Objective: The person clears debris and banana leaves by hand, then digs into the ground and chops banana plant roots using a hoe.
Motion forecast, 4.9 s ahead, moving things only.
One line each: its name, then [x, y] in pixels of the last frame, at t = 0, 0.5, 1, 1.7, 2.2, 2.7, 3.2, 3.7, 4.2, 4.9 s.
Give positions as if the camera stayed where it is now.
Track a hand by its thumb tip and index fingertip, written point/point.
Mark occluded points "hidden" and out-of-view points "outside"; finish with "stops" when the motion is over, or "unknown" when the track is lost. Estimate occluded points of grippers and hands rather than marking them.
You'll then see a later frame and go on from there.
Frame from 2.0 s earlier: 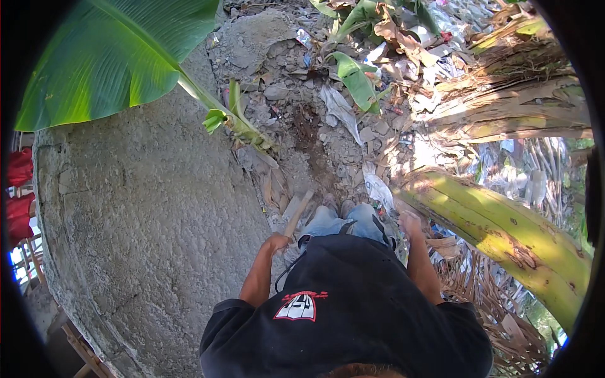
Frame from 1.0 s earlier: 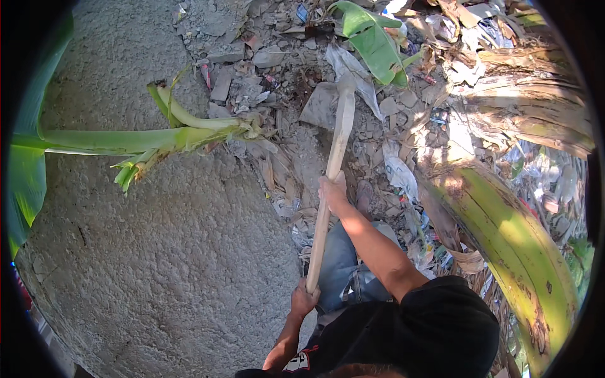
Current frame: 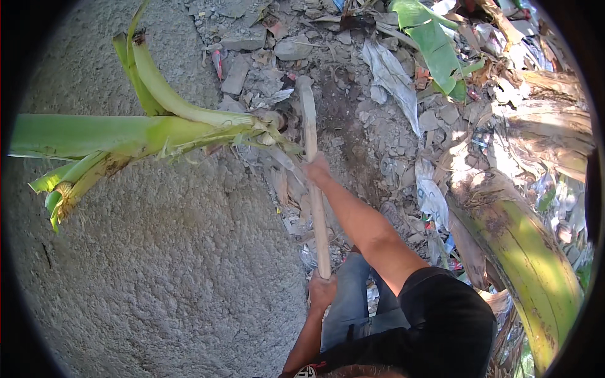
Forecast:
hoe with wooden handle: [313, 165] [310, 165] [325, 170] [315, 161] [378, 144] [329, 114] [301, 181] [325, 169] [325, 175] [348, 140]
young green banana plant: [137, 135] [137, 135] [165, 148] [172, 116] [170, 115] [170, 115] [224, 82] [249, 55] [260, 53] [320, 65]
left hand: [333, 275]/[326, 273] [333, 277]/[324, 274] [322, 279]/[312, 275] [325, 269]/[318, 265] [338, 275]/[329, 270] [310, 239]/[306, 233] [323, 282]/[315, 278] [336, 276]/[327, 269] [330, 287]/[319, 282] [315, 235]/[309, 229]
right hand: [300, 162]/[314, 156] [302, 161]/[310, 158] [312, 173]/[319, 170] [313, 145]/[320, 134] [362, 163]/[371, 155] [318, 111]/[333, 105] [290, 178]/[298, 171] [317, 166]/[320, 166] [318, 172]/[320, 175] [340, 120]/[347, 119]

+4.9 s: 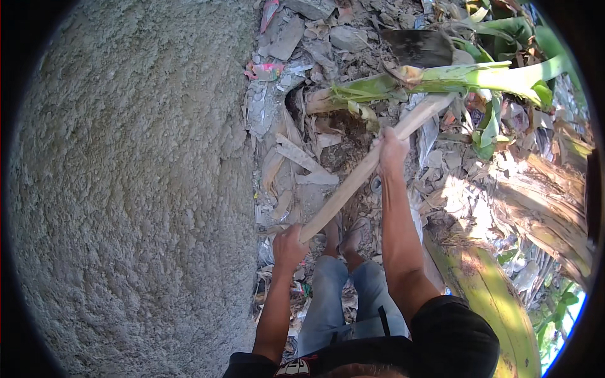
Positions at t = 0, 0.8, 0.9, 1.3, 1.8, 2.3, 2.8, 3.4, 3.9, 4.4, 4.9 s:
hoe with wooden handle: [383, 151] [342, 185] [354, 181] [348, 191] [383, 243] [477, 147] [331, 177] [348, 171] [378, 120] [335, 192] [339, 192]
young green banana plant: [435, 79] [411, 152] stops
left hand: [308, 236]/[302, 228] [298, 282]/[292, 276] [297, 273]/[292, 267] [298, 293]/[293, 287] [298, 337]/[294, 336] [349, 248]/[345, 243] [311, 288]/[301, 276] [324, 288]/[316, 281] [325, 241]/[320, 232] [317, 307]/[308, 299] [320, 306]/[312, 299]
right hand: [384, 129]/[388, 130] [331, 182]/[332, 183] [344, 178]/[345, 180] [338, 191]/[338, 194] [356, 257]/[359, 259] [464, 146]/[469, 145] [319, 176]/[321, 177] [333, 179]/[336, 180] [361, 123]/[370, 122] [322, 193]/[324, 193] [326, 194]/[330, 196]

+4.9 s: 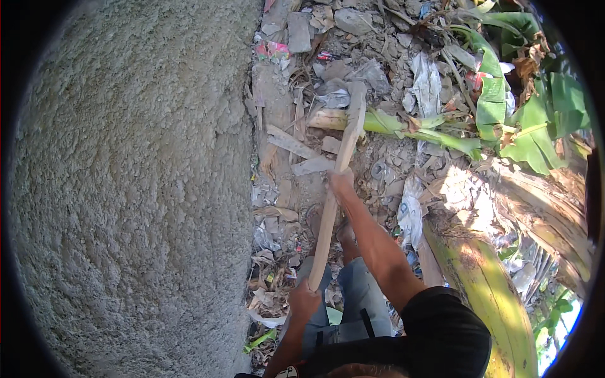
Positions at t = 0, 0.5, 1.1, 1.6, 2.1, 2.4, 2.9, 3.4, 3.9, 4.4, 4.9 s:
hoe with wooden handle: [340, 172] [378, 128] [320, 170] [325, 167] [343, 204] [354, 218] [370, 160] [329, 174] [300, 154] [345, 137] [368, 134]
flat gray strip of dry banana bark: [313, 166] [313, 166] [313, 166] [313, 166] [313, 166] [313, 166] [313, 166] [313, 166] [321, 199] [382, 194] hidden
left hand: [315, 292]/[307, 284] [319, 244]/[312, 237] [332, 284]/[324, 278] [320, 288]/[310, 279] [318, 332]/[309, 325] [315, 341]/[307, 334] [325, 281]/[317, 271] [287, 261]/[276, 237] [258, 274]/[229, 247] [274, 245]/[254, 220] [277, 227]/[266, 201]
right hand: [327, 174]/[330, 176] [366, 125]/[370, 125] [307, 167]/[313, 167] [314, 167]/[318, 168] [332, 212]/[336, 211] [338, 228]/[343, 225] [363, 139]/[367, 137] [347, 211]/[350, 215] [308, 194]/[310, 194] [343, 205]/[339, 208] [394, 353]/[400, 350]

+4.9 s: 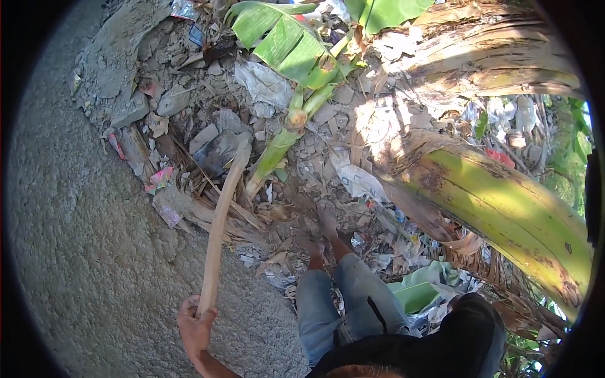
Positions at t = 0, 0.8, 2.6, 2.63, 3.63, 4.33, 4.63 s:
hoe with wooden handle: [225, 201] [216, 219] [233, 206] [239, 202] [228, 218] [253, 207] [248, 223]
young green banana plant: [297, 118] [292, 121] [536, 129] [541, 139] outside hidden hidden
left hand: [213, 310]/[200, 299] [212, 320]/[199, 309] [210, 267]/[204, 264] [214, 265]/[208, 262] [234, 243]/[227, 241] [230, 260]/[223, 262] [256, 267]/[242, 262]
right hand: [447, 292]/[451, 285] [300, 109]/[304, 119] [500, 211]/[512, 197] [499, 222]/[512, 209] outside [458, 335]/[454, 331] [418, 279]/[411, 278]

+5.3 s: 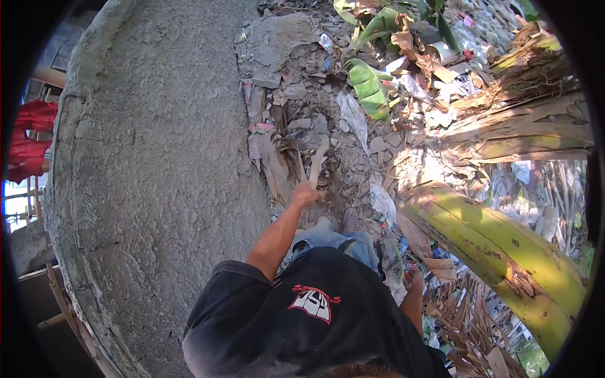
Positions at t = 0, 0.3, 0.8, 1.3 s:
hoe with wooden handle: [317, 163] [314, 165] [311, 169] [300, 167]
left hand: [315, 190]/[309, 187] [313, 192]/[307, 188] [312, 195]/[305, 191] [296, 185]/[291, 177]
right hand: [416, 266]/[413, 268] [418, 246]/[416, 249] [419, 237]/[418, 238] [410, 242]/[410, 243]

